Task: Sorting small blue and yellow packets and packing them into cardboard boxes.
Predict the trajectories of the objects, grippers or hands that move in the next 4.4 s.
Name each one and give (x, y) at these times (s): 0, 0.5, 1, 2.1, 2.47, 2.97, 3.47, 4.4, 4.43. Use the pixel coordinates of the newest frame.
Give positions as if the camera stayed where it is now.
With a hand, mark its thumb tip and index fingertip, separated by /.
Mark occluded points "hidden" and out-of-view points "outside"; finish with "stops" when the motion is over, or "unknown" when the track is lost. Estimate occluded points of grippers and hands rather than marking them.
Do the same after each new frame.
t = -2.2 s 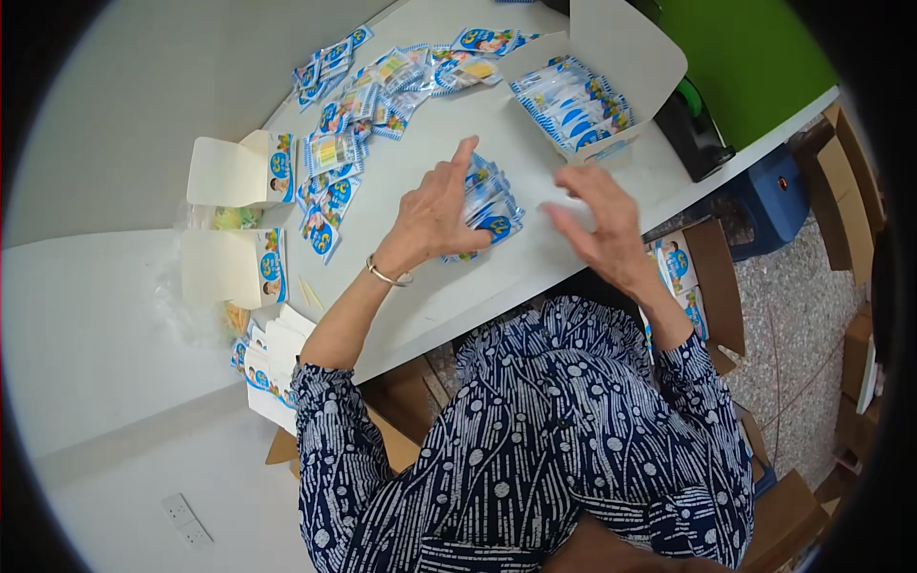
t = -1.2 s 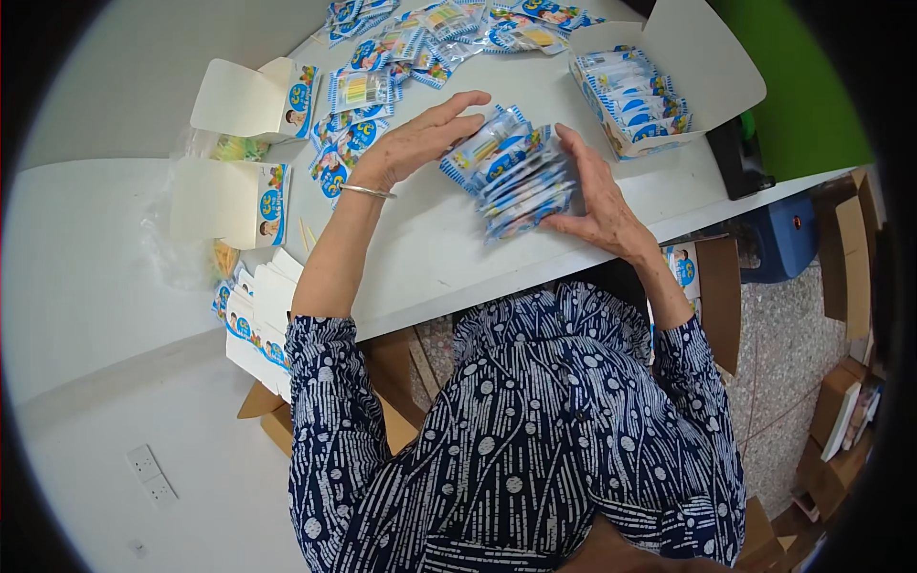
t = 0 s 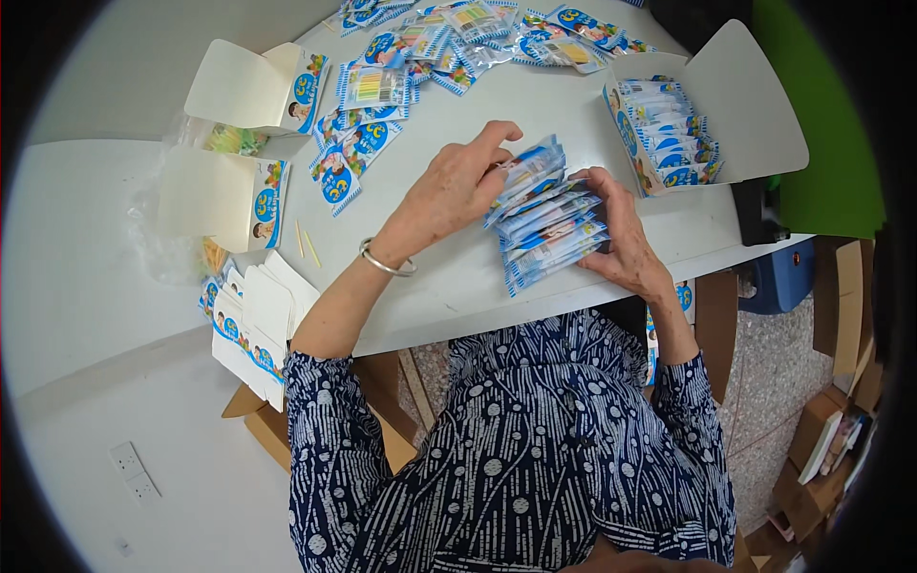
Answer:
left hand: (503, 172)/(514, 136) (510, 167)/(511, 163) (504, 165)/(513, 141) (515, 181)/(526, 160) (534, 207)/(532, 177) (524, 192)/(536, 162) (543, 209)/(532, 156) (541, 206)/(540, 151) (540, 203)/(539, 150)

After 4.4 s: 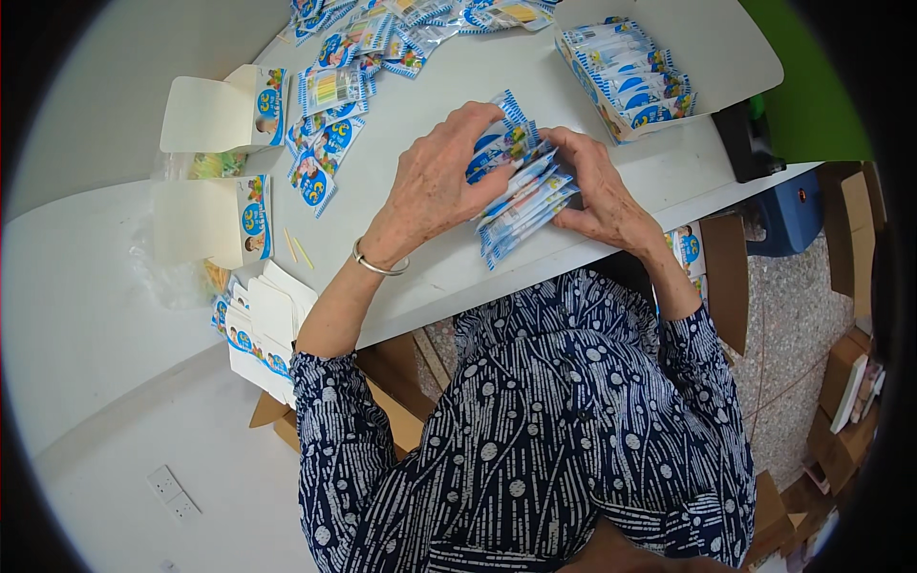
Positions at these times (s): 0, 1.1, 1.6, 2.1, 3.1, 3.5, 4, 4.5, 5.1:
stack of blue and white packets: (520, 182) (515, 176) (516, 177) (517, 176) (512, 156) (489, 127) (653, 72) (644, 77) (627, 54)
left hand: (506, 170)/(495, 116) (501, 160)/(493, 110) (508, 166)/(496, 111) (525, 221)/(507, 121) (501, 206)/(502, 111) (508, 152)/(475, 70) (639, 99)/(641, 20) (649, 99)/(636, 24) (577, 18)/(566, 8)
right hand: (555, 214)/(547, 134) (550, 209)/(545, 148) (551, 211)/(550, 146) (551, 211)/(551, 147) (598, 204)/(625, 149) (669, 137)/(683, 107) (673, 140)/(685, 118) (675, 134)/(692, 108) (612, 125)/(644, 74)

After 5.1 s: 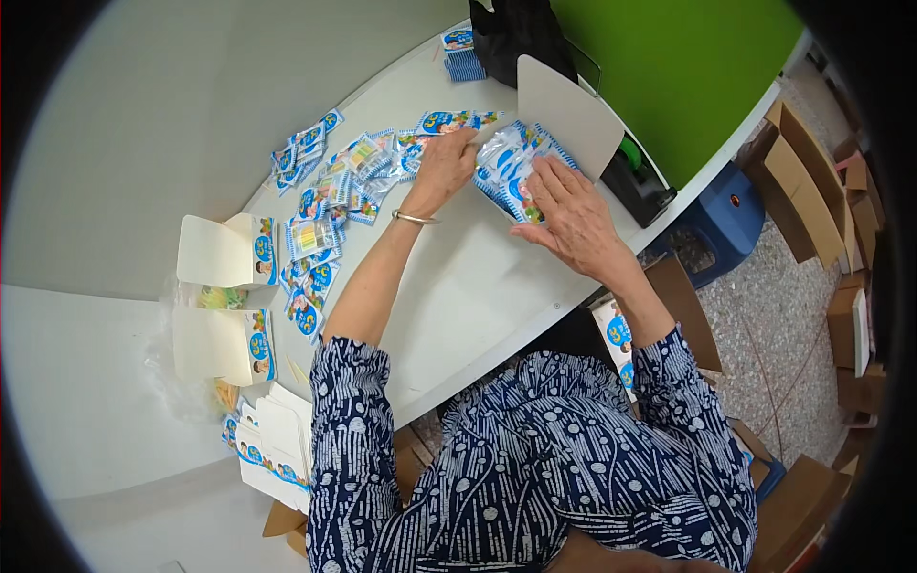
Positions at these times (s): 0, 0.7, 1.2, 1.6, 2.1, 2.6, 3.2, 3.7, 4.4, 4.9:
stack of blue and white packets: (521, 166) (527, 210) (521, 209) (523, 214) (520, 219) (528, 218) (515, 265) (506, 263) hidden hidden
white and blue printed box with lid: (527, 175) (533, 216) (529, 217) (533, 220) (532, 225) (532, 223) (535, 231) (521, 228) (522, 233) (519, 242)
left hand: (485, 147)/(477, 138) (541, 260)/(516, 203) (533, 253)/(515, 207) (440, 180)/(440, 165) (478, 186)/(483, 177) (491, 191)/(489, 156) (516, 205)/(530, 190) (522, 203)/(546, 187) (524, 223)/(541, 198) (524, 290)/(549, 231)
right hand: (522, 228)/(538, 177) (544, 266)/(536, 221) (538, 263)/(513, 218) (534, 280)/(511, 221) (527, 289)/(507, 245) (537, 281)/(506, 245) (544, 283)/(509, 261) (549, 284)/(532, 263) (578, 219)/(570, 204) (550, 249)/(567, 212)

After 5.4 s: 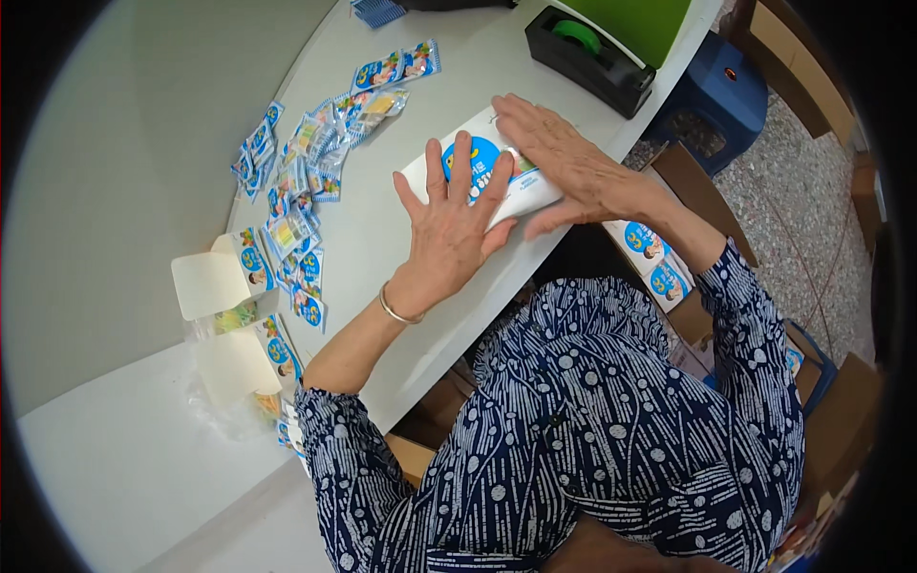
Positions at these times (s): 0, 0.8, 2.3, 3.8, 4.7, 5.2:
left hand: (508, 228)/(509, 159) (499, 236)/(498, 171) (485, 225)/(502, 186) (467, 250)/(472, 203) (465, 244)/(461, 201) (468, 246)/(460, 201)
right hand: (533, 230)/(510, 113) (539, 198)/(515, 139) (529, 196)/(501, 151) (556, 193)/(517, 163) (530, 209)/(499, 194) (512, 221)/(484, 199)

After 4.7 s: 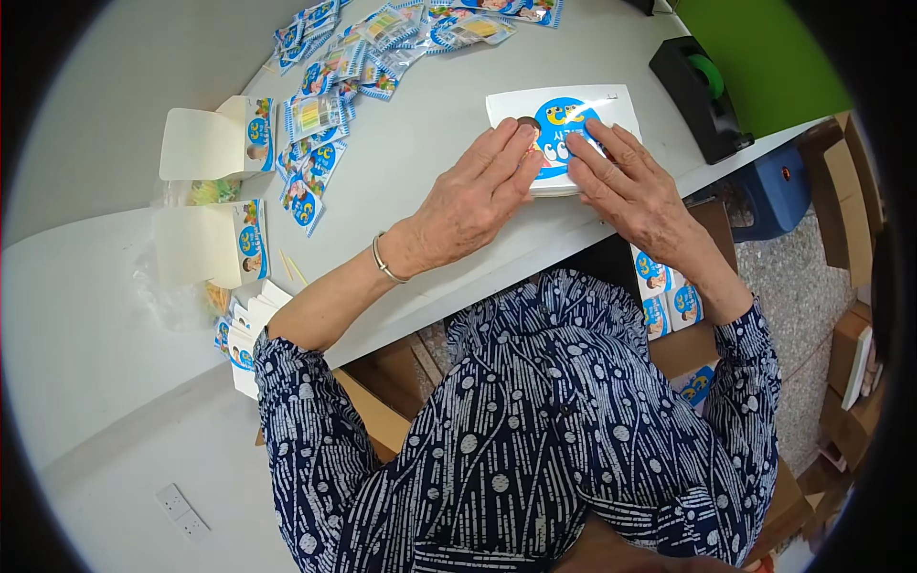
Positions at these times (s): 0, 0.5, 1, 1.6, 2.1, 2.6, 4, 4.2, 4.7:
white and blue printed box with lid: (565, 139) (566, 139) (580, 128) (582, 127) (583, 128) (581, 130) (576, 128) stops
left hand: (515, 197)/(540, 153) (519, 200)/(539, 152) (547, 190)/(517, 137) (554, 181)/(519, 126) (546, 174)/(516, 124) (539, 185)/(535, 128) (593, 181)/(604, 167) stops
right hand: (593, 193)/(578, 164) (575, 196)/(563, 162) (579, 181)/(560, 152) (589, 185)/(573, 160) (584, 185)/(577, 165) (592, 193)/(573, 164) (631, 115)/(644, 132) (630, 117)/(647, 137) (636, 113)/(644, 138)

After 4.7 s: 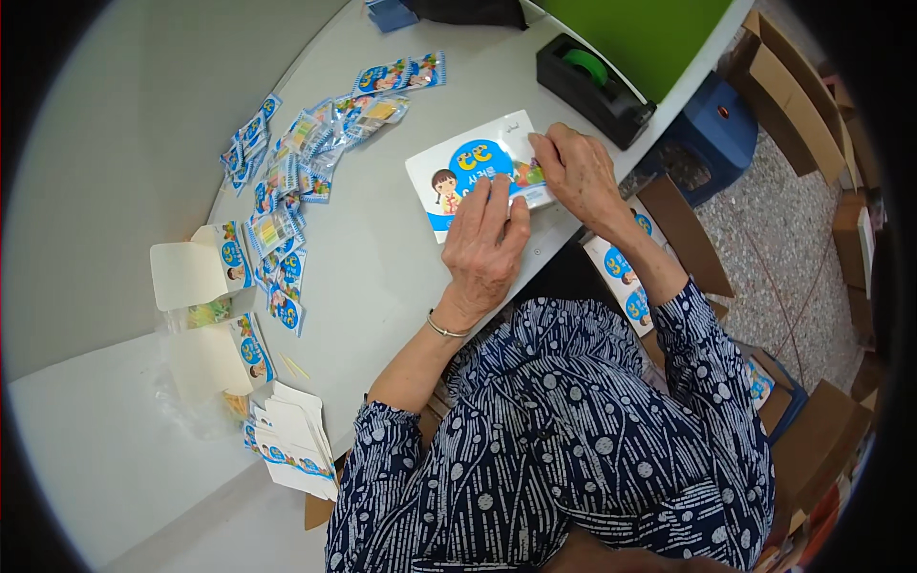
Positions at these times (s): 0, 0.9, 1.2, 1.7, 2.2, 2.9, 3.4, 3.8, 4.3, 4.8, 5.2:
white and blue printed box with lid: (480, 175) (483, 177) (482, 177) (480, 176) (481, 171) (486, 175) (484, 179) (588, 232) (659, 230) (643, 228) (656, 227)
strip of clear tape: hidden (613, 89) (619, 95) (651, 123) (652, 160) (512, 223) hidden hidden hidden hidden hidden
left hand: (516, 217)/(519, 203) (502, 215)/(512, 202) (499, 218)/(512, 203) (494, 218)/(509, 202) (492, 227)/(505, 191) (493, 236)/(508, 205) (476, 168)/(462, 129) (526, 305)/(526, 241) (557, 317)/(575, 280) (546, 320)/(554, 286) (293, 238)/(269, 220)
right hand: (533, 137)/(553, 155) (619, 93)/(630, 93) (630, 93)/(635, 106) (664, 127)/(657, 143) (656, 164)/(655, 174) (511, 222)/(512, 241) (496, 241)/(501, 228) (607, 301)/(621, 236) (665, 244)/(682, 228) (654, 223)/(657, 210) (656, 217)/(660, 207)

